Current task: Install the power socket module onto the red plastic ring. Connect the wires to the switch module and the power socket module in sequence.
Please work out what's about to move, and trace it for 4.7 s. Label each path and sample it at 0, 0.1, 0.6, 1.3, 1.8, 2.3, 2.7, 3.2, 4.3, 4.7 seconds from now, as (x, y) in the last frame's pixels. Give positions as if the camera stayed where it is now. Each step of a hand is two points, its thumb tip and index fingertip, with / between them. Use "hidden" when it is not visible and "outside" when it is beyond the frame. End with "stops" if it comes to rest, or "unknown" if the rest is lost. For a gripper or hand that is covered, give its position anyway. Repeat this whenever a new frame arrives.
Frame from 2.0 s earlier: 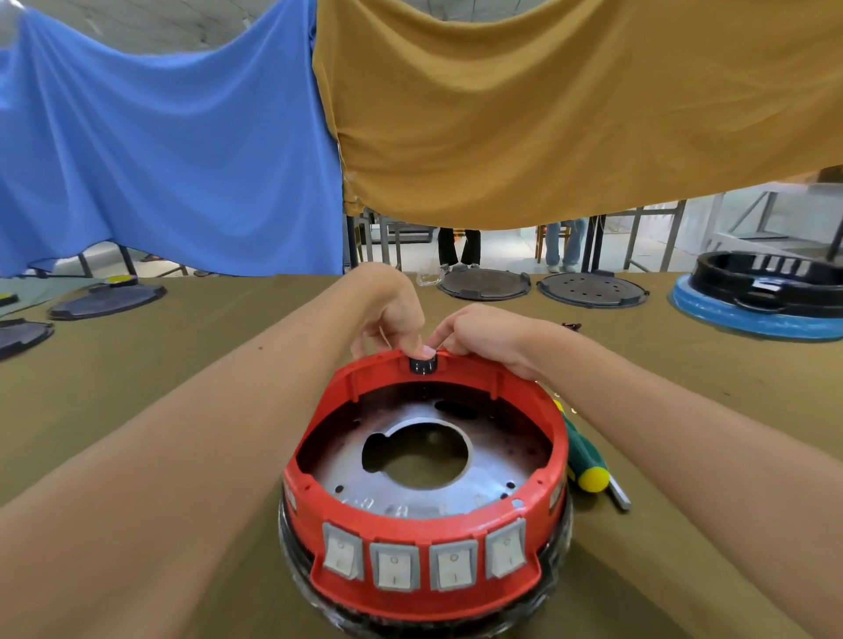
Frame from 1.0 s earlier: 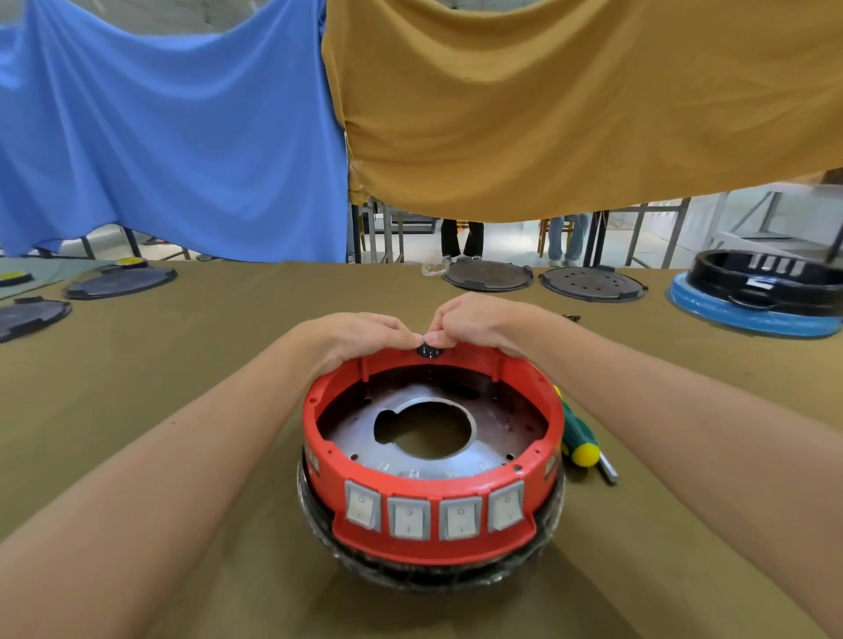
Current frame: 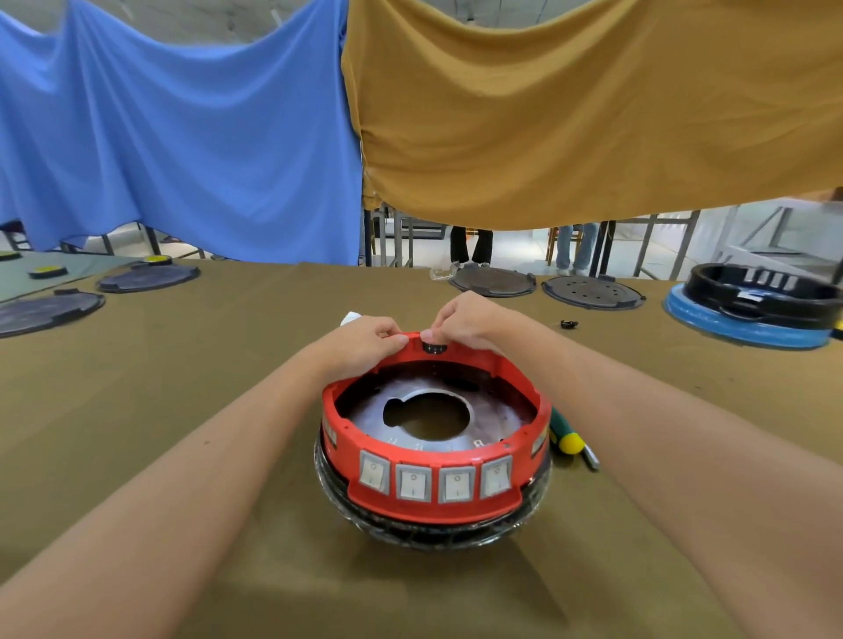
red plastic ring housing with switches and metal base: (433, 436) (433, 435) (436, 439) (435, 434) (429, 380) (433, 365) (418, 374) (424, 369) (431, 386) (429, 388)
black power socket module: (435, 347) (434, 346) (435, 347) (443, 341) (473, 274) (508, 297) (502, 329) (495, 352) (508, 359) (508, 359)
white wire harness with brass terminals: hidden hidden hidden hidden (585, 378) (585, 378) (585, 378) (585, 378) (585, 378) (617, 347)
left hand: (407, 333)/(403, 348) (407, 333)/(405, 348) (407, 332)/(404, 347) (336, 370)/(352, 375) (356, 291)/(374, 279) (356, 344)/(356, 361) (336, 311)/(343, 325) (337, 334)/(348, 354) (420, 383)/(412, 399) (550, 349)/(531, 320)
right hand: (422, 336)/(430, 337) (419, 334)/(429, 344) (428, 337)/(431, 332) (434, 320)/(439, 334) (458, 274)/(476, 276) (501, 285)/(522, 299) (481, 287)/(475, 306) (500, 313)/(496, 332) (635, 353)/(628, 336) (592, 346)/(603, 318)

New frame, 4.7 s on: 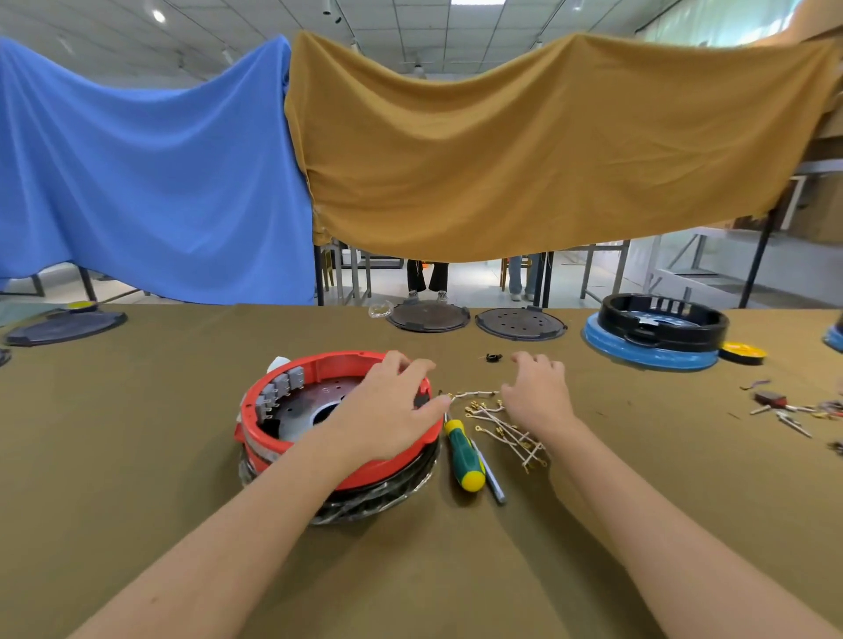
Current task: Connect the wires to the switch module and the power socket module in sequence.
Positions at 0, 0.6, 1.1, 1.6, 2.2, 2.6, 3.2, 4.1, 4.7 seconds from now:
white wire harness with brass terminals: (485, 393) (484, 329) (473, 336) (448, 329) (451, 326) (433, 309) (442, 326) (399, 361) (401, 343)
left hand: (449, 390)/(438, 362) (468, 378)/(454, 366) (433, 323)/(455, 341) (412, 338)/(425, 344) (431, 353)/(444, 351) (417, 339)/(425, 332) (410, 339)/(423, 319) (403, 324)/(409, 327) (390, 319)/(397, 328)
right hand: (505, 380)/(514, 352) (517, 340)/(506, 330) (506, 340)/(493, 325) (490, 347)/(472, 348) (501, 342)/(485, 335) (498, 338)/(511, 309) (502, 352)/(495, 326) (484, 356)/(474, 341) (494, 345)/(486, 340)

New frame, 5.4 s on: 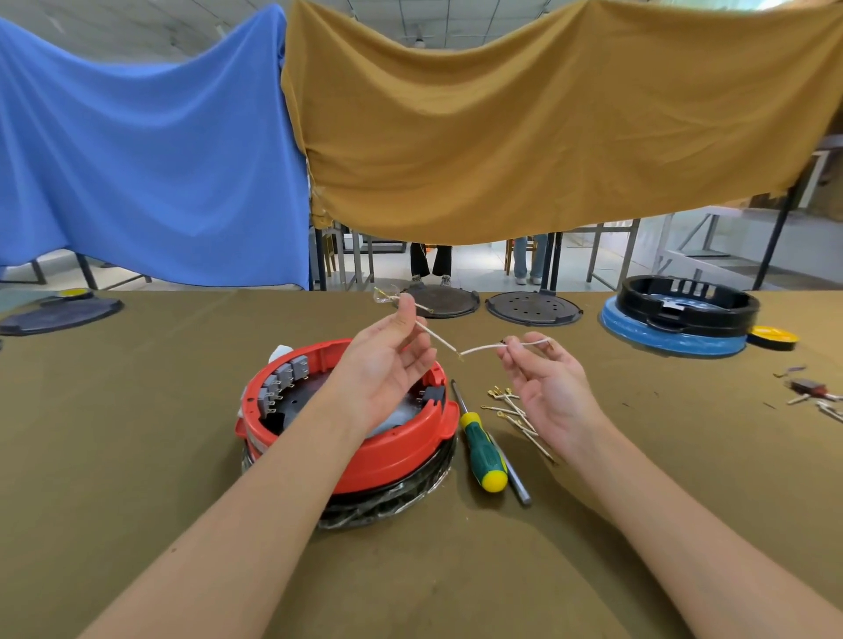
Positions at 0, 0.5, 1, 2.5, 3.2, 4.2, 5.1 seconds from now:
red plastic ring housing with switches and metal base: (348, 432) (348, 432) (348, 432) (366, 488) stops
white wire harness with brass terminals: (441, 340) (371, 351) (313, 374) (339, 372) (345, 418) (349, 476) (346, 460)
left hand: (414, 297)/(425, 320) (364, 296)/(371, 312) (342, 331)/(345, 352) (334, 388)/(325, 365) (333, 428)/(325, 418) (377, 405)/(380, 399) (380, 406)/(374, 410)
right hand: (508, 349)/(521, 336) (519, 316)/(477, 348) (385, 325)/(384, 325) (384, 368)/(366, 383) (390, 408)/(394, 405) (386, 411)/(392, 407) (401, 401)/(394, 415)

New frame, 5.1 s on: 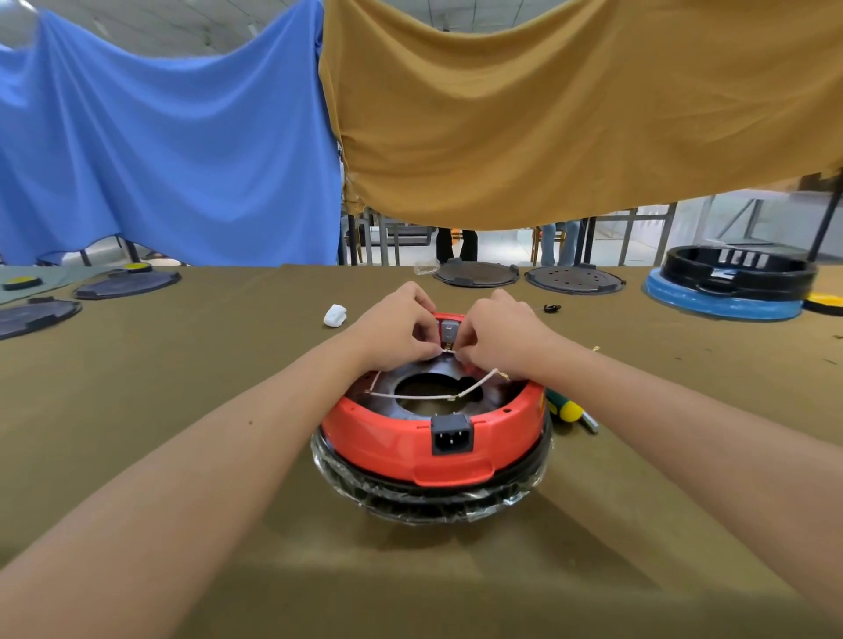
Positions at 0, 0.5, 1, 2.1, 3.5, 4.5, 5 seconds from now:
white wire harness with brass terminals: (408, 397) (398, 408) (398, 401) (392, 399) (386, 386) (398, 390) (397, 390)
left hand: (439, 349)/(435, 351) (440, 350)/(435, 353) (444, 348)/(435, 350) (438, 345)/(433, 348) (421, 343)/(419, 345) (425, 351)/(424, 349) (421, 353)/(428, 354)
right hand: (461, 343)/(453, 357) (461, 343)/(452, 354) (458, 341)/(454, 348) (438, 349)/(455, 327) (441, 349)/(432, 341) (438, 353)/(427, 348) (439, 352)/(428, 351)

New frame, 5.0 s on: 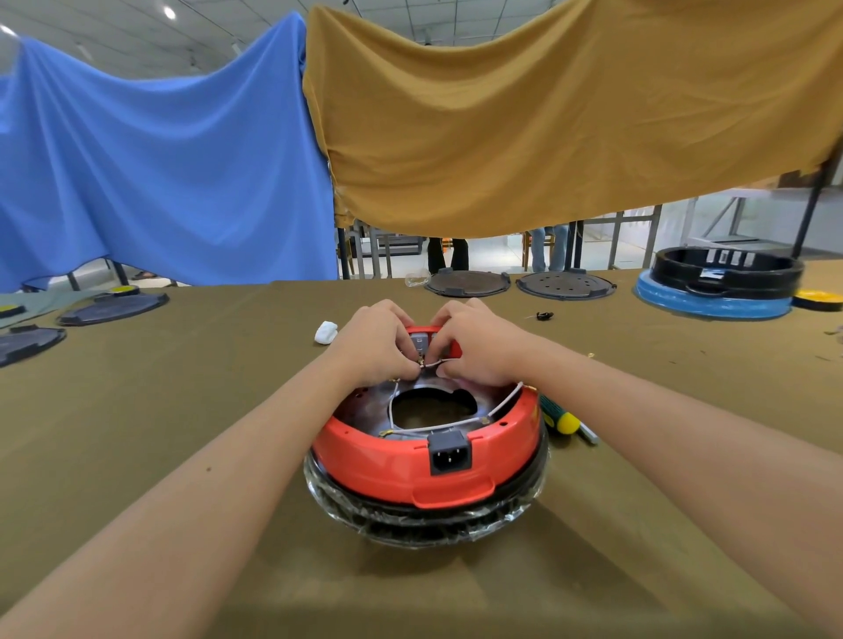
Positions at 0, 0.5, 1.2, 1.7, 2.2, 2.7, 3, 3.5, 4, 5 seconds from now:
white wire harness with brass terminals: (391, 408) (391, 409) (389, 407) (382, 405) (382, 405) (380, 400) (377, 396) (387, 402) stops
right hand: (432, 367)/(421, 367) (432, 367)/(421, 368) (432, 367)/(423, 365) (432, 368)/(428, 359) (418, 365)/(422, 336) (419, 356)/(424, 336) (416, 352)/(424, 333) (413, 347)/(418, 328) (416, 357)/(421, 335) (439, 356)/(423, 340)

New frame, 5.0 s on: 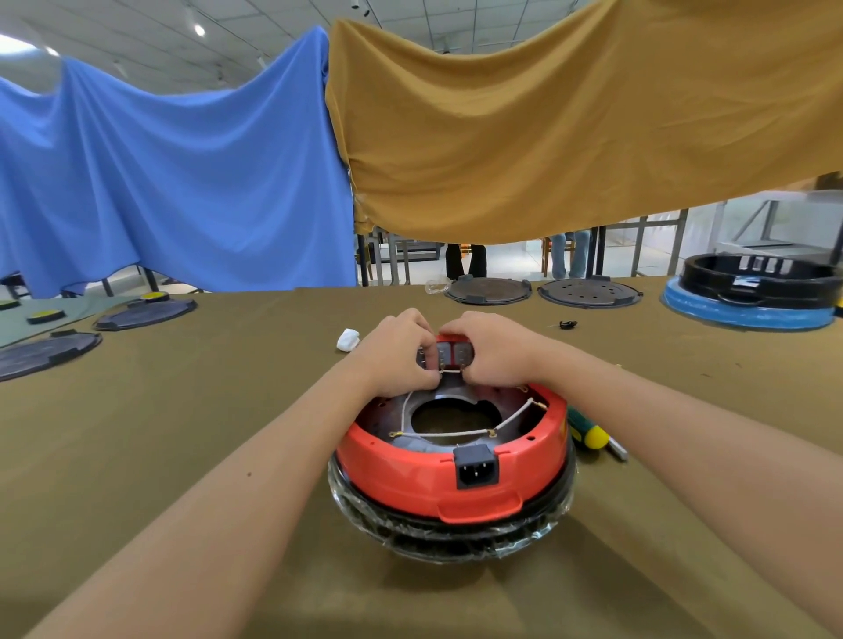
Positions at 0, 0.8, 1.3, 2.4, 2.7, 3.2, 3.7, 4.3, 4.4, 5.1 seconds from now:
red plastic ring housing with switches and metal base: (452, 447) (452, 448) (450, 446) (441, 467) stops
white wire harness with brass terminals: (403, 412) (401, 412) (402, 414) (395, 421) (410, 426) (398, 423) (385, 418) (381, 416) (381, 416) (386, 421)
left hand: (437, 374)/(435, 373) (435, 374)/(435, 375) (431, 377)/(435, 377) (395, 370)/(417, 351) (428, 395)/(420, 390) (425, 391)/(424, 392) (427, 389)/(424, 394) (424, 387)/(426, 388) stops
right hand: (461, 366)/(446, 349) (454, 368)/(440, 336) (437, 369)/(448, 351) (432, 390)/(434, 381) (436, 386)/(436, 388) (442, 385)/(444, 389) (445, 384)/(445, 390) (443, 384)/(444, 385) (441, 383)/(438, 377) (435, 385)/(440, 377)

